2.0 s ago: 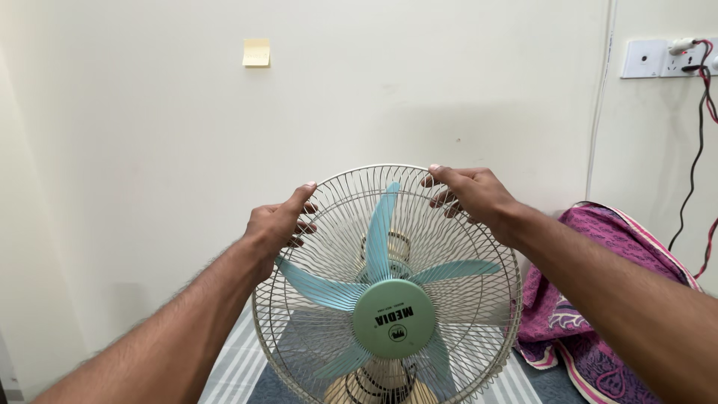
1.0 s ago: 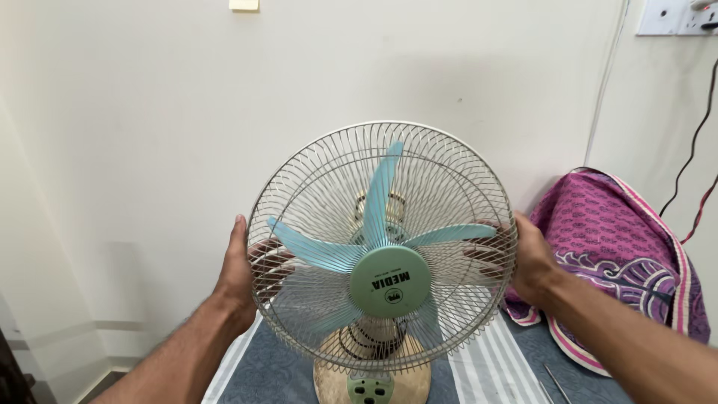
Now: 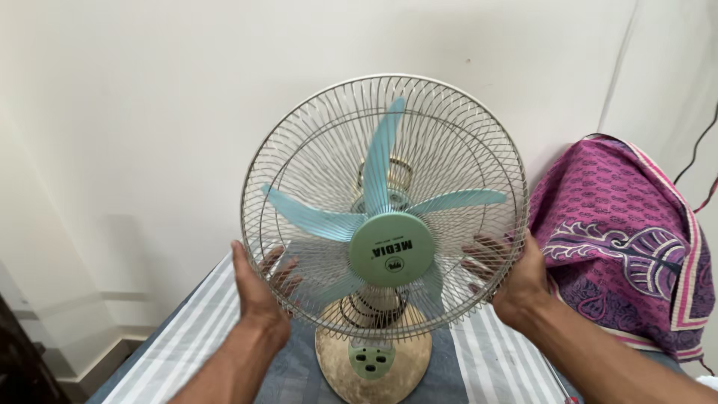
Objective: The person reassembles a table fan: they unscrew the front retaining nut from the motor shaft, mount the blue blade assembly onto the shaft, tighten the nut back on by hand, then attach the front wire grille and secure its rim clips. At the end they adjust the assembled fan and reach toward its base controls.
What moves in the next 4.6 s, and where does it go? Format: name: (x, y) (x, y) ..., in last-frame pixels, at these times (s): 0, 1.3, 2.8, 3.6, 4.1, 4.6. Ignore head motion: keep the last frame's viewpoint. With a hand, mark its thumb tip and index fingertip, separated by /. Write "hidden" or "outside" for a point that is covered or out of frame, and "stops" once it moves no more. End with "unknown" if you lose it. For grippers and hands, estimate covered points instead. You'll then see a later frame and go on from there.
table fan with blue blades and wire grille: (392, 250) (394, 243) (386, 247) (388, 243) (388, 231) (387, 244)
left hand: (233, 246)/(282, 249) (271, 308)/(311, 310) (235, 193)/(269, 212) (278, 120)/(292, 155) (281, 113)/(294, 152) (277, 126)/(287, 160)
right hand: (522, 228)/(475, 238) (496, 275)/(464, 264) (529, 186)/(488, 198) (494, 115)/(469, 148) (488, 109)/(467, 145) (489, 117)/(468, 148)

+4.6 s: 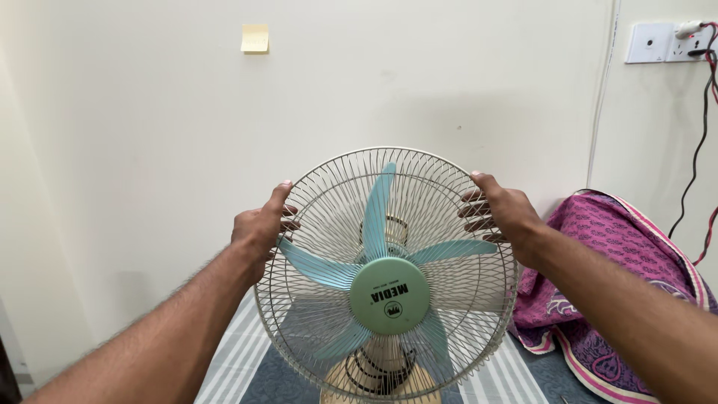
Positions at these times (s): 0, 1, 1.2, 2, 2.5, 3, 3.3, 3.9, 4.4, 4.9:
left hand: (288, 186)/(296, 216) (263, 207)/(264, 221) (264, 225)/(249, 228) (284, 285)/(246, 300) (301, 293)/(254, 307) (305, 305)/(272, 317) (312, 333)/(279, 347) (360, 394)/(361, 400) outside outside
right hand: (476, 176)/(461, 203) (485, 185)/(473, 210) (495, 211)/(481, 226) (494, 273)/(484, 273) (482, 286)/(492, 273) (486, 303)/(513, 297) (484, 333)/(511, 328) outside outside outside

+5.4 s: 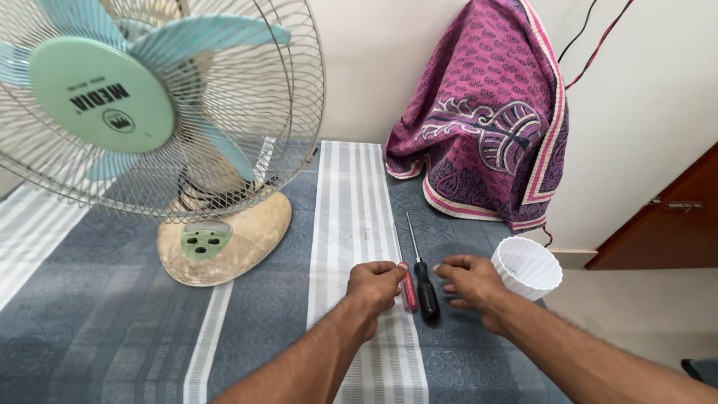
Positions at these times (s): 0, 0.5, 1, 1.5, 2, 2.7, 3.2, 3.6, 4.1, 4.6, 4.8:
red-handled screwdriver: (404, 268) (404, 269) (404, 269) (375, 270) (334, 272) (321, 270) stops
black-handled screwdriver: (420, 266) (421, 266) (416, 265) (385, 268) (343, 271) (332, 269) (334, 257) stops
white ribbed plastic cup: (525, 268) (525, 268) (525, 268) (525, 268) (525, 268) (525, 268) (525, 268) (525, 268) (518, 270) (445, 257) (416, 254)
left hand: (405, 269)/(401, 271) (415, 284)/(395, 275) (414, 296)/(399, 279) (380, 300)/(368, 283) (340, 301)/(329, 285) (331, 297)/(319, 285) (374, 257)/(367, 256) (470, 253)/(456, 246) (495, 271)/(502, 256) (427, 266)/(408, 238) (400, 269)/(377, 239)
right hand: (437, 269)/(445, 265) (429, 286)/(442, 272) (425, 292)/(425, 278) (393, 297)/(396, 284) (352, 296)/(357, 284) (341, 291)/(347, 282) (392, 267)/(397, 262) (544, 233)/(555, 233) (541, 271)/(545, 258) (463, 258)/(463, 241) (432, 258)/(435, 236)

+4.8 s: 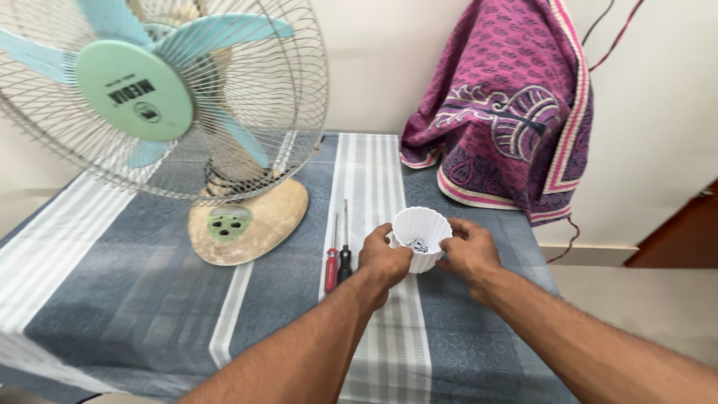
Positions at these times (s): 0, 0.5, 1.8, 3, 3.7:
white ribbed plastic cup: (421, 238) (390, 237) (382, 240) hidden hidden
left hand: (408, 253)/(387, 226) (379, 256)/(359, 226) (369, 257)/(348, 232) (139, 247)/(141, 207) (48, 245)/(58, 185)
right hand: (442, 245)/(446, 224) (407, 250)/(420, 222) (406, 249)/(424, 229) (203, 243)/(232, 211) (93, 243)/(146, 205)

